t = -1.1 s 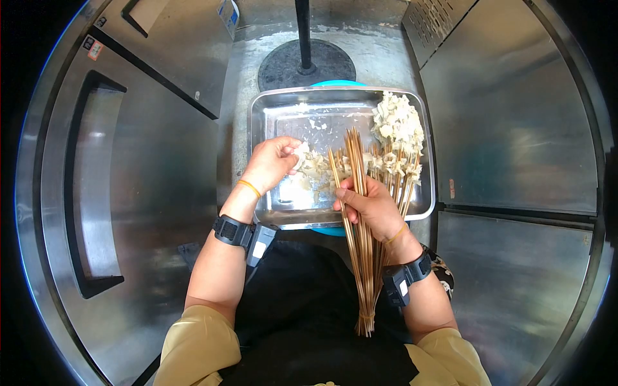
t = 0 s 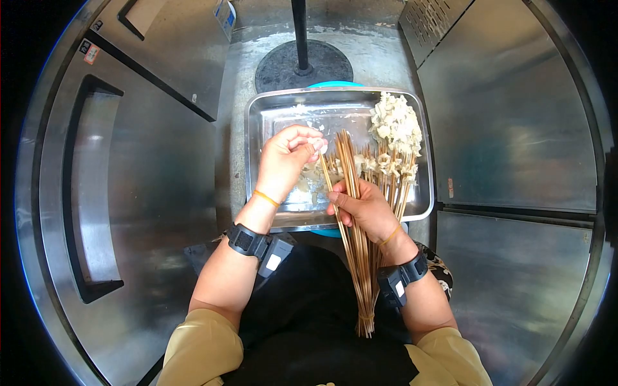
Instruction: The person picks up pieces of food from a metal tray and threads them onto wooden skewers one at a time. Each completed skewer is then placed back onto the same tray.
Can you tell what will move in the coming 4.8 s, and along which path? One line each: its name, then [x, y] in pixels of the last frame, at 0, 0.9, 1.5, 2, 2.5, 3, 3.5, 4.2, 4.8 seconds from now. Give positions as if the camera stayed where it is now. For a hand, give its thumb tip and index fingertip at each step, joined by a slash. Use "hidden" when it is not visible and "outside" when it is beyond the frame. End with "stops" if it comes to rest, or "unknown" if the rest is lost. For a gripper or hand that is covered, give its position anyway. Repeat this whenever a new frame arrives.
small white food piece: [320, 148] [322, 152] [324, 158] [337, 171] [347, 169] hidden hidden hidden hidden
left hand: [318, 144]/[321, 137] [321, 145]/[322, 135] [320, 149]/[325, 141] [332, 165]/[340, 156] [343, 164]/[339, 162] [340, 154]/[341, 153] [331, 154]/[332, 154] [293, 151]/[295, 141] [294, 182]/[295, 176]

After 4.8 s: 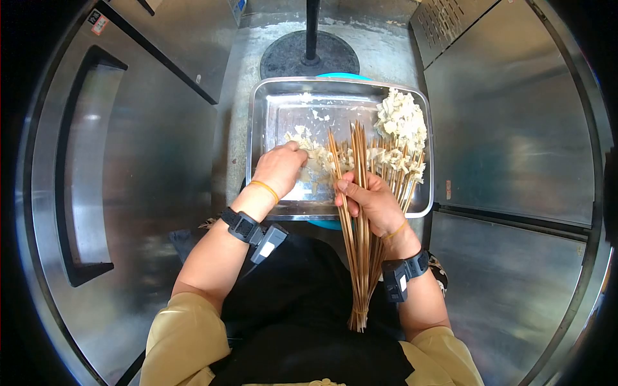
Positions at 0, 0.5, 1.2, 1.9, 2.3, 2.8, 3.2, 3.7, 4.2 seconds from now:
small white food piece: hidden [301, 151] [315, 125] [326, 120] [322, 122] [330, 128] [329, 130] [327, 134] [343, 159]
left hand: [296, 171]/[298, 164] [299, 144]/[300, 140] [303, 130]/[311, 122] [320, 125]/[325, 118] [321, 124]/[324, 120] [331, 132]/[330, 123] [326, 125]/[331, 121] [324, 127]/[332, 129] [339, 151]/[344, 155]

